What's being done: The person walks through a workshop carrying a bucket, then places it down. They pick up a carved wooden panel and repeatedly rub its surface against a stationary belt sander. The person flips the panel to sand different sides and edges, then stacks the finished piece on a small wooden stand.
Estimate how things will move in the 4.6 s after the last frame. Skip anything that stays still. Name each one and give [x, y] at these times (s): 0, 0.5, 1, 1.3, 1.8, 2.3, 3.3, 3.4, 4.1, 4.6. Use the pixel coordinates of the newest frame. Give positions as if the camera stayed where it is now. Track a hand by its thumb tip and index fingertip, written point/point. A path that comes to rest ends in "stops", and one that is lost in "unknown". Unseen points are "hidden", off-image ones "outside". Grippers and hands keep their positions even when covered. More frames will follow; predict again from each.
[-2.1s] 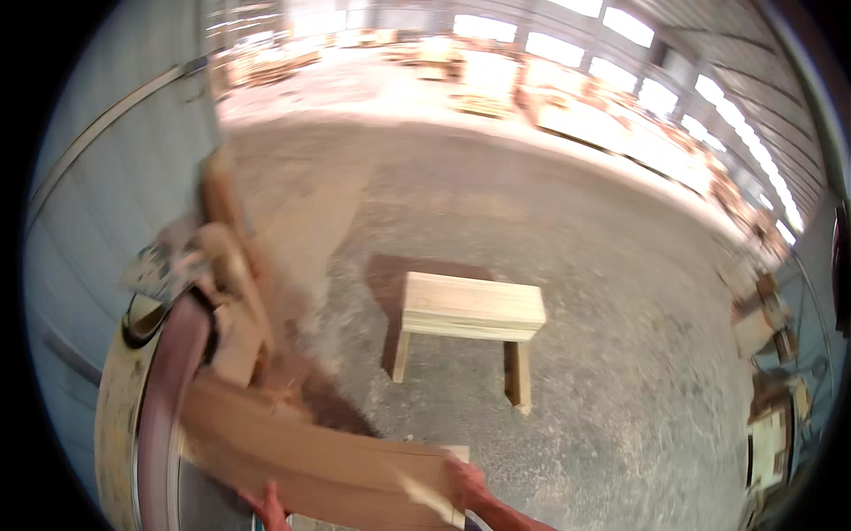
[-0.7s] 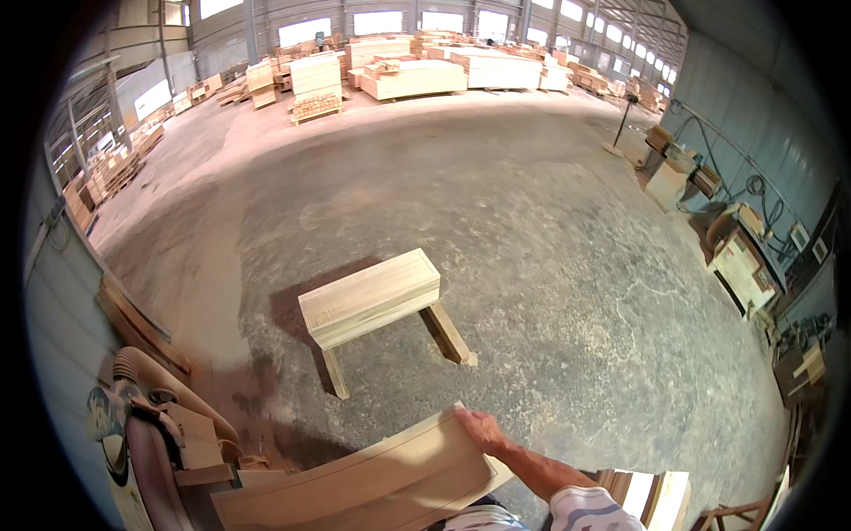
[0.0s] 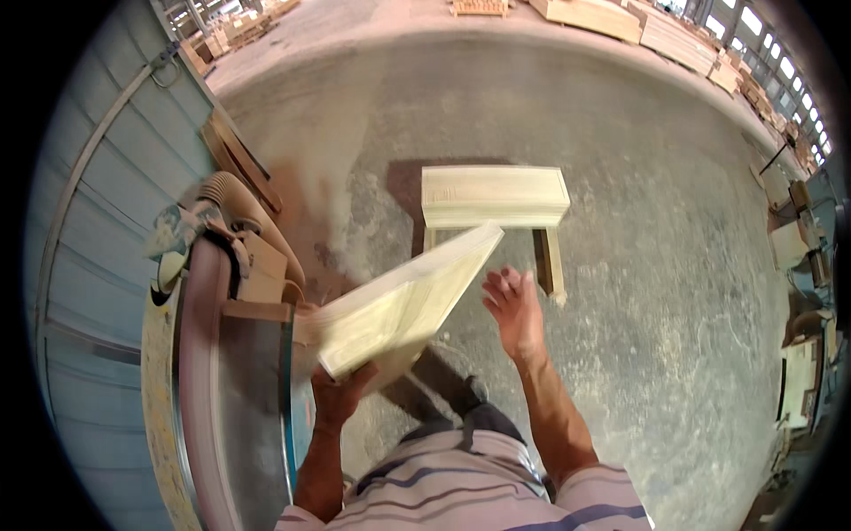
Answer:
carved wooden panel: [399, 312] [417, 355] [431, 347] [433, 350] [312, 298] [358, 367] [351, 364] [351, 363] [338, 363] [343, 365]
left hand: [375, 366]/[361, 346] [382, 392]/[373, 377] [398, 384]/[389, 376] [397, 383]/[389, 372] [294, 362]/[276, 343] [272, 398]/[284, 380] [316, 382]/[327, 381] [315, 382]/[326, 381] [301, 380]/[311, 379] [295, 386]/[309, 374]
right hand: [533, 277]/[501, 274] [487, 296]/[468, 296] [491, 324]/[501, 291] [461, 352]/[461, 317] [530, 342]/[538, 337] [562, 314]/[539, 315] [507, 321]/[491, 326] [506, 321]/[490, 328] [491, 320]/[478, 328] [489, 338]/[483, 341]

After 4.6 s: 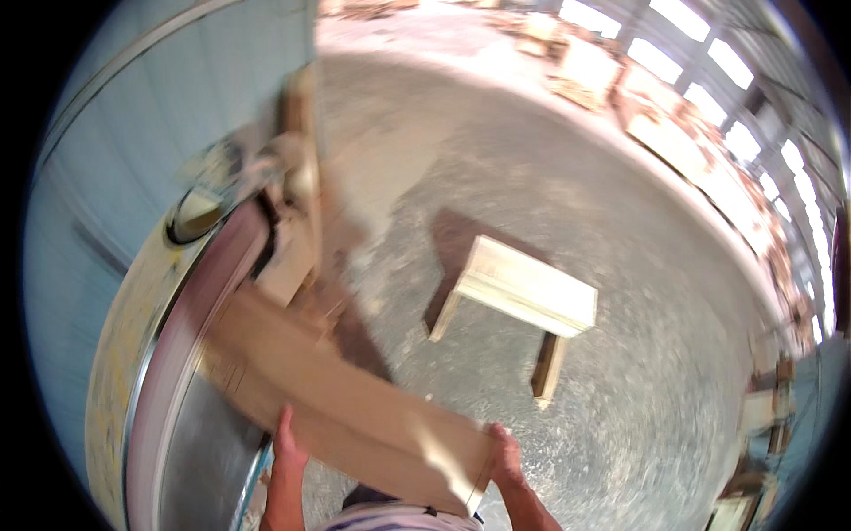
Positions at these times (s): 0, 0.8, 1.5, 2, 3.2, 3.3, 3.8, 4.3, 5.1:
carved wooden panel: [343, 409] [356, 413] [350, 340] [481, 422] [444, 392] [440, 364] [456, 337] [477, 335] [541, 317]
left hand: [283, 410]/[299, 400] [272, 394]/[283, 393] [266, 361]/[275, 340] [414, 448]/[407, 430] [403, 430]/[400, 417] [400, 412]/[394, 397] [390, 354]/[375, 329] [359, 275]/[347, 251] [441, 204]/[430, 190]
right hand: [495, 431]/[485, 431] [480, 417]/[471, 423] [501, 419]/[480, 424] [600, 421]/[564, 396] [586, 433]/[591, 418] [600, 429]/[595, 416] [542, 445]/[527, 446] [543, 434]/[525, 425] [608, 423]/[590, 431]

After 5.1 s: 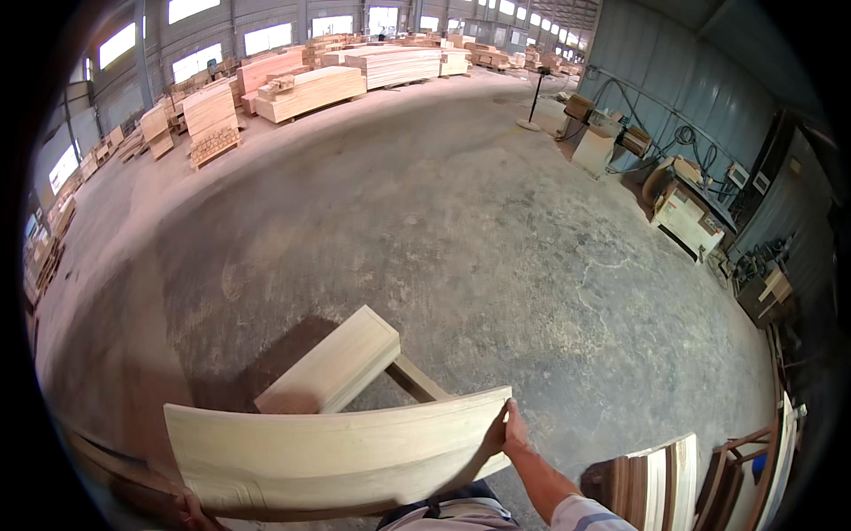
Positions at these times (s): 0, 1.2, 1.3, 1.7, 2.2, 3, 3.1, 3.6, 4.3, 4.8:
carved wooden panel: [343, 458] [327, 361] [321, 364] [312, 372] [320, 380] [321, 384] [326, 376] [326, 367] [308, 391] [293, 400]
left hand: [196, 498]/[183, 492] [226, 449]/[231, 451] [231, 451]/[235, 454] [247, 443]/[251, 450] [271, 432]/[275, 442] [276, 434]/[274, 449] [279, 433]/[278, 444] [269, 441]/[272, 452] [301, 439]/[312, 454] [306, 422]/[318, 428]
right hand: [509, 402]/[507, 412] [433, 281]/[433, 291] [421, 282]/[423, 290] [410, 296]/[414, 301] [397, 304]/[403, 309] [397, 314]/[402, 318] [401, 313]/[404, 316] [388, 319]/[397, 324] [308, 352]/[309, 343] [282, 404]/[289, 398]

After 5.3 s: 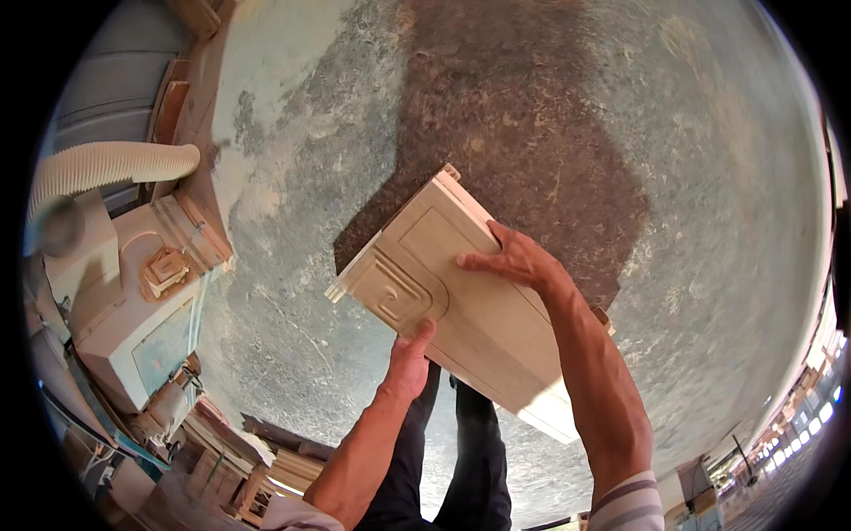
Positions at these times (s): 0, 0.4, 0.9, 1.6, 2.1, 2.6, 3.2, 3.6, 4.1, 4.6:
carved wooden panel: [472, 308] [498, 318] [528, 347] [528, 348] [534, 329] stops
left hand: [431, 325]/[429, 309] [382, 311]/[360, 287] [374, 232]/[361, 217] [363, 228]/[348, 213] [382, 296]/[378, 269] [443, 296]/[446, 264] [265, 348]/[270, 328] [270, 432]/[273, 411] [239, 436]/[241, 428] [315, 508]/[321, 501]
right hand: [465, 264]/[480, 232] [567, 309]/[590, 285] [587, 406]/[580, 405] [590, 400]/[580, 396] [576, 442]/[560, 444] [509, 477]/[498, 470] [542, 467]/[533, 459] [513, 449]/[513, 444] [496, 443]/[495, 444] [425, 347]/[432, 350]

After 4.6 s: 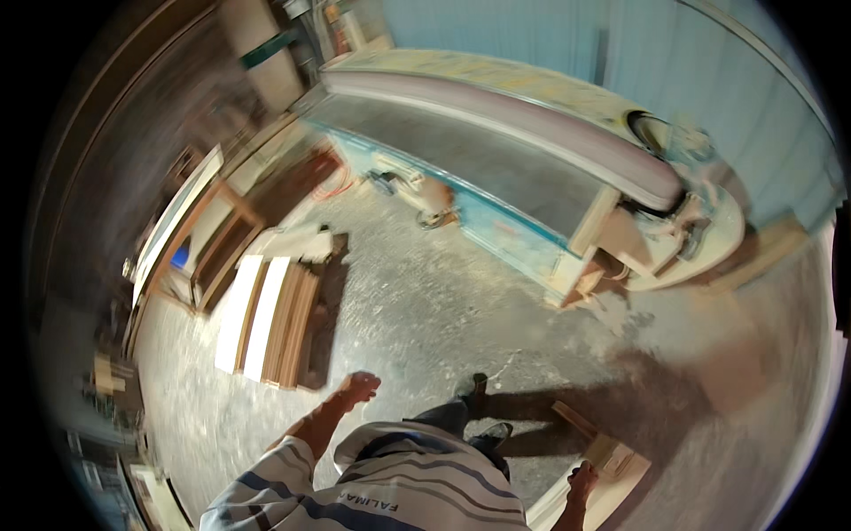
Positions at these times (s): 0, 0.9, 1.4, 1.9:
left hand: [378, 381]/[377, 383] [320, 362]/[325, 366] [298, 384]/[303, 390] [298, 377]/[301, 377]
right hand: [584, 466]/[579, 469] [506, 331]/[507, 332] [432, 264]/[432, 266] [353, 232]/[355, 234]

